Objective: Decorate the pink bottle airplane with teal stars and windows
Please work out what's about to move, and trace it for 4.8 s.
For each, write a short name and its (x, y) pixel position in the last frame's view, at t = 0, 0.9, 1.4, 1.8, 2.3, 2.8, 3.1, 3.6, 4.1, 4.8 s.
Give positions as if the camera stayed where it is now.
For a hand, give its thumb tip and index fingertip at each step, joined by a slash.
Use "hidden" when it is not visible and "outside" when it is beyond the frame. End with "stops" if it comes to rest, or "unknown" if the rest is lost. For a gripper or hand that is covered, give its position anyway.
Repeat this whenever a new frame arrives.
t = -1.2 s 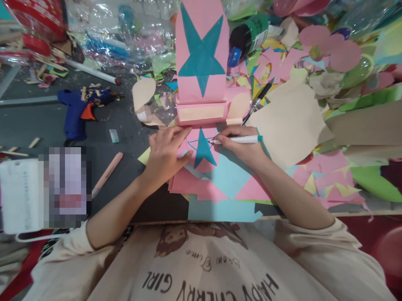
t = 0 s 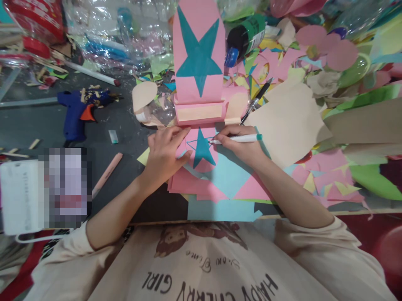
white marker with teal end: (236, 140) (236, 139) (239, 139) (239, 138) (239, 139) (239, 137) (239, 138) (245, 136) (240, 138) (240, 138)
right hand: (214, 138)/(216, 145) (216, 136)/(216, 144) (216, 139)/(217, 146) (219, 134)/(220, 141) (216, 138)/(218, 144) (219, 134)/(220, 141) (217, 135)/(219, 144) (224, 132)/(225, 140) (217, 135)/(220, 144) (217, 135)/(221, 142)

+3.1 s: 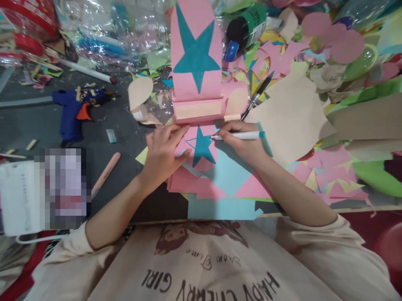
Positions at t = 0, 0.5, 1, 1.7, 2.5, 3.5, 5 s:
white marker with teal end: (239, 135) (245, 133) (240, 136) (240, 136) (242, 135) (243, 141) (212, 141)
right hand: (216, 133)/(219, 142) (223, 130)/(225, 138) (217, 133)/(220, 142) (217, 133)/(220, 140) (221, 132)/(222, 139) (218, 136)/(218, 141) (198, 142)/(199, 146)

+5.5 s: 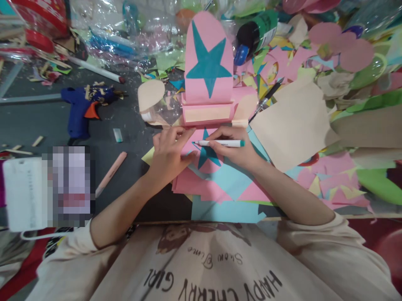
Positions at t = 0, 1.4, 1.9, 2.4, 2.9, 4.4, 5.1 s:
white marker with teal end: (220, 143) (222, 143) (223, 143) (224, 145) (226, 144) (229, 145) (230, 141)
right hand: (205, 142)/(207, 148) (207, 140)/(210, 147) (210, 141)/(211, 147) (210, 144)/(213, 150) (210, 141)/(214, 147) (213, 142)/(217, 149) (216, 139)/(218, 145)

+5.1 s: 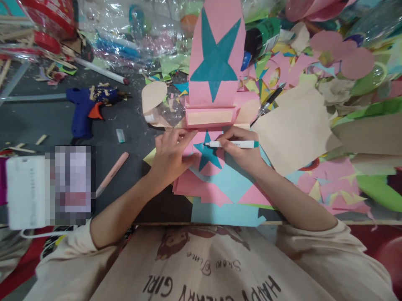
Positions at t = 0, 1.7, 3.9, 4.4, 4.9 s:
pink bottle airplane with teal stars: (211, 117) (210, 116) (199, 119) (213, 129) (215, 129)
white marker with teal end: (232, 144) (297, 127) (288, 135) (326, 104) (314, 103)
left hand: (202, 153)/(196, 132) (200, 153)/(196, 132) (136, 113)/(144, 109) (163, 125)/(168, 120) (175, 135)/(179, 115)
right hand: (218, 141)/(220, 148) (291, 131)/(262, 121) (261, 129)/(273, 123) (303, 94)/(303, 93) (287, 98)/(299, 94)

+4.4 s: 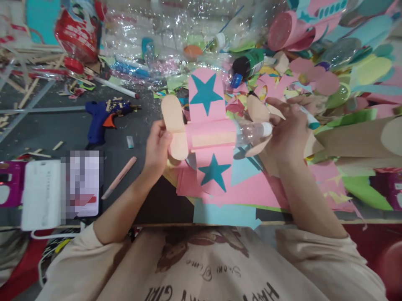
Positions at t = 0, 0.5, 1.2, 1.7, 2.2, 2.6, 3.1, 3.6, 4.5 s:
white marker with teal end: (305, 115) (295, 114) (265, 123) (237, 143) (234, 143) (234, 145) (238, 140) stops
left hand: (170, 132)/(173, 128) (180, 141)/(183, 123) (182, 147)/(181, 125) (185, 147)/(184, 126) (185, 145)/(184, 126) (186, 146)/(183, 127) (185, 146)/(184, 126) stops
right hand: (286, 106)/(286, 106) (273, 110)/(283, 106) (232, 117)/(228, 122) (207, 140)/(215, 145) (206, 140)/(212, 146) (207, 143)/(213, 150) (207, 138)/(212, 143) (210, 139)/(218, 146) (207, 138)/(214, 143)

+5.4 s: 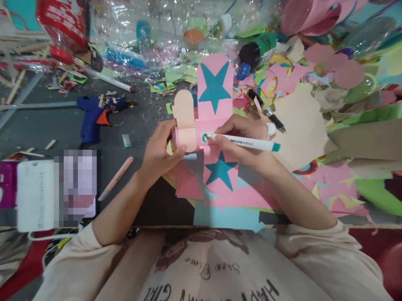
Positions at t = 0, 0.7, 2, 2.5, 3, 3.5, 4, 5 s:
white marker with teal end: (244, 142) (244, 140) (255, 140) (248, 142) (249, 144) (252, 140) (253, 141) (261, 134)
left hand: (185, 145)/(183, 125) (185, 145)/(182, 125) (182, 145)/(181, 124) (182, 145)/(181, 124) (182, 144)/(181, 125) (182, 144)/(181, 124) (183, 144)/(182, 124) (176, 140)/(177, 122)
right hand: (210, 138)/(218, 142) (212, 137)/(219, 142) (218, 137)/(227, 142) (215, 139)/(225, 146) (214, 144)/(224, 150) (219, 137)/(225, 142) (221, 136)/(229, 145) (225, 131)/(229, 134)

